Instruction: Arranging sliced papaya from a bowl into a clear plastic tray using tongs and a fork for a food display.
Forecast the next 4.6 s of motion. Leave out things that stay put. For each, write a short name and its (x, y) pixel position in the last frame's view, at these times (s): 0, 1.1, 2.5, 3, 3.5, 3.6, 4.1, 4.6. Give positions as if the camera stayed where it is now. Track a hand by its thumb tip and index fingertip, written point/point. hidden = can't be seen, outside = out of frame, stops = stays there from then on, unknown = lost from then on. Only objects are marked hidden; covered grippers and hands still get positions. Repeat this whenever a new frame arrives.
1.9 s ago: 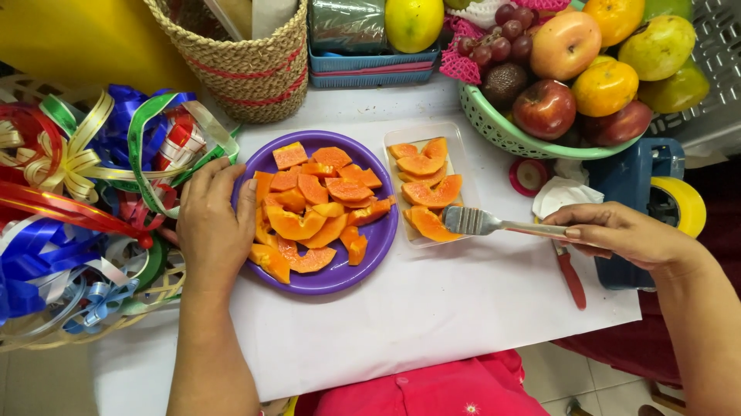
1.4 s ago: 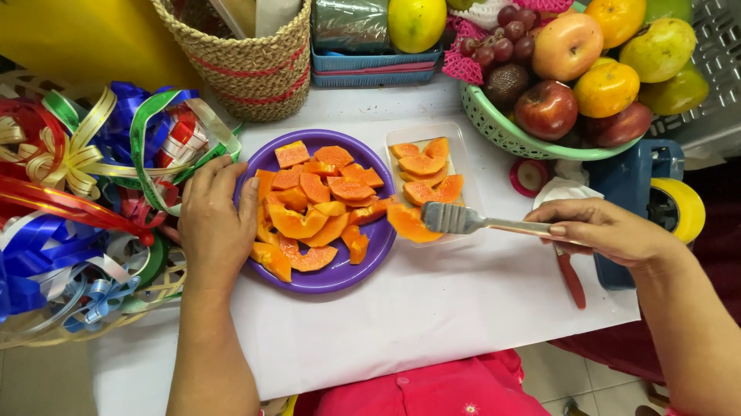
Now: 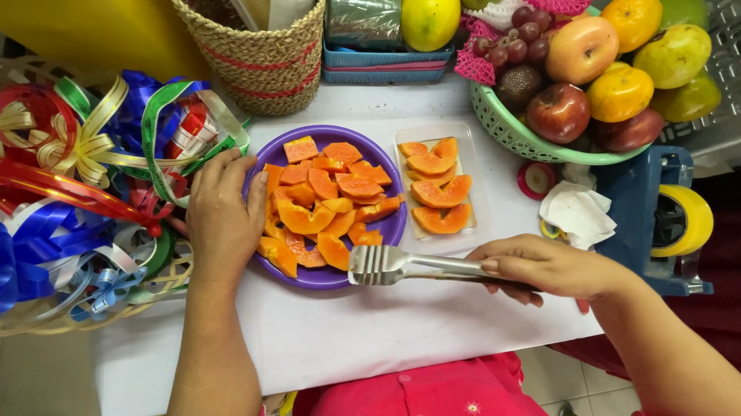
metal tongs: (434, 267) (471, 273) (522, 179) (516, 179) (522, 174) (527, 170) (527, 194) (508, 202)
right hand: (481, 264)/(486, 291) (524, 293)/(491, 269) (575, 209)/(548, 169) (563, 206)/(536, 169) (576, 201)/(552, 163) (581, 201)/(559, 161) (577, 215)/(553, 190) (557, 228)/(535, 184)

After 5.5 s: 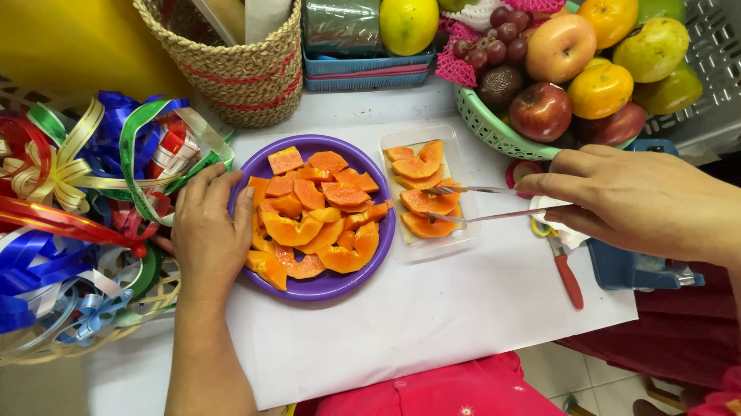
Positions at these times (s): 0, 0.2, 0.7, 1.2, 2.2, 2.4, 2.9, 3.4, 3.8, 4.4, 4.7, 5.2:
metal tongs: (498, 203) (498, 205) (525, 183) (466, 240) (439, 246) (426, 251) (412, 261) (404, 282) (397, 296) (375, 308) (372, 318) (365, 310)
large curved papaya slice: (348, 258) (348, 258) (348, 258) (348, 258) (338, 264) (336, 266) (324, 271) (307, 270) (305, 258) (297, 258) stops
right hand: (552, 219)/(524, 186) (554, 221)/(525, 189) (590, 209)/(555, 166) (518, 249)/(490, 243) (476, 250)/(492, 258) (453, 251)/(481, 258) (449, 259)/(456, 269) (451, 294)/(451, 305) (444, 314)/(441, 320) (414, 342)/(399, 321) (399, 354)/(383, 346) (393, 346)/(380, 338)

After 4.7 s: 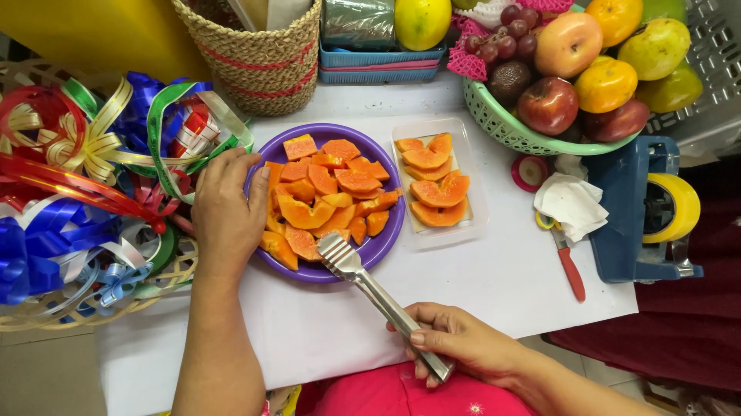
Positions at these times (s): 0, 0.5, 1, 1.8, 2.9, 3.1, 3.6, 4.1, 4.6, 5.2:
metal tongs: (382, 303) (375, 296) (404, 297) (498, 225) (511, 206) (511, 206) (514, 205) (517, 206) (517, 198) (540, 205)
large curved papaya slice: (307, 246) (304, 245) (329, 250) (434, 168) (430, 175) stops
right hand: (408, 337)/(392, 331) (402, 331)/(388, 324) (438, 330)/(419, 322) (529, 261)/(506, 246) (542, 227)/(520, 224) (542, 226)/(520, 223) (545, 227)/(525, 228) (549, 226)/(530, 227) (550, 215)/(541, 229) (581, 223)/(560, 232)

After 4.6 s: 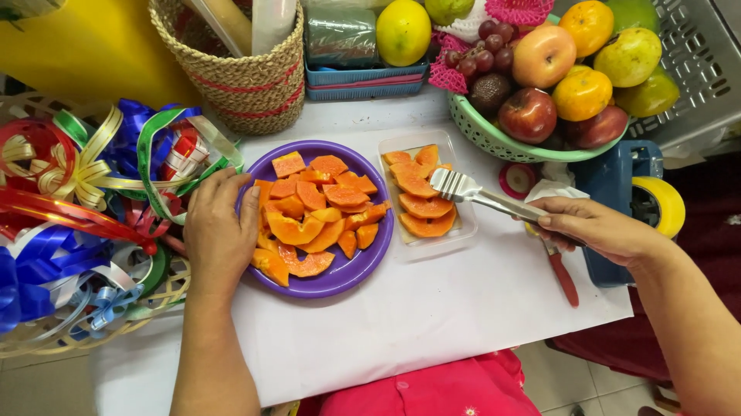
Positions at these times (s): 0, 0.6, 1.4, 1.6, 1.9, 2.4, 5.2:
metal tongs: (504, 205) (527, 211) (534, 201) (529, 201) (426, 285) (390, 288) (345, 272)
right hand: (537, 220)/(529, 234) (568, 227)/(548, 237) (577, 223)/(553, 226) (569, 240)/(539, 227) (470, 300)/(446, 279) (431, 304)/(410, 284) (394, 302)/(369, 279)

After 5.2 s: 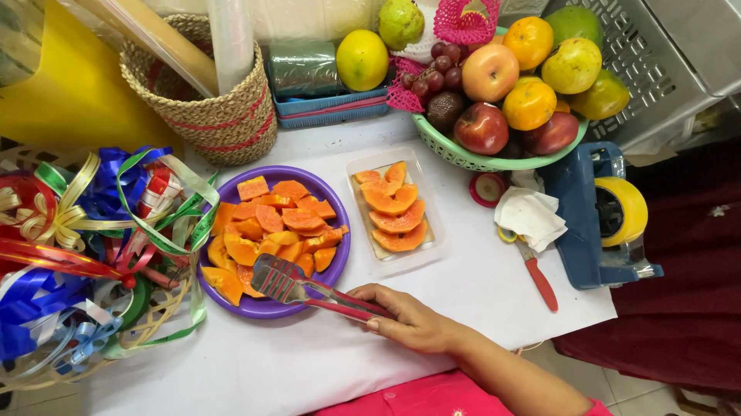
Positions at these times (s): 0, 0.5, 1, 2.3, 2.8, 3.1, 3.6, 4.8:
metal tongs: (324, 296) (321, 296) (340, 268) (308, 269) stops
right hand: (367, 323)/(344, 301) (365, 323)/(345, 304) (372, 307)/(365, 281) (390, 272)/(390, 248) (444, 236)/(442, 220) (448, 231)/(442, 215) stops

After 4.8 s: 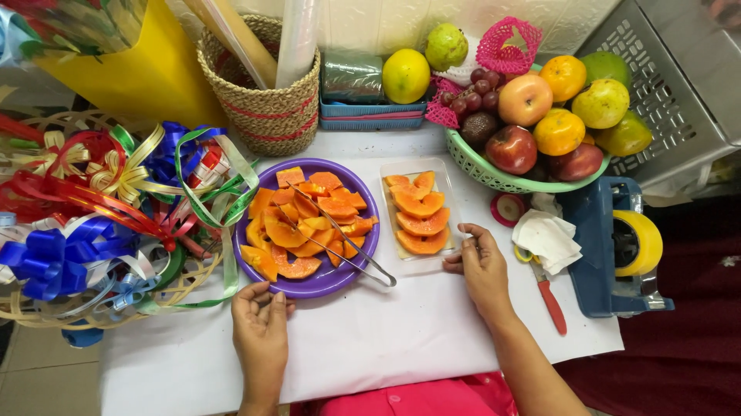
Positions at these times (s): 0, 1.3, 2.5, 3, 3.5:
left hand: (280, 296)/(266, 286) (263, 242)/(251, 212) (66, 171)/(44, 140) unknown
right hand: (469, 242)/(461, 228) (400, 279)/(392, 263) (434, 246)/(428, 227) (371, 75)/(369, 47) (291, 15)/outside

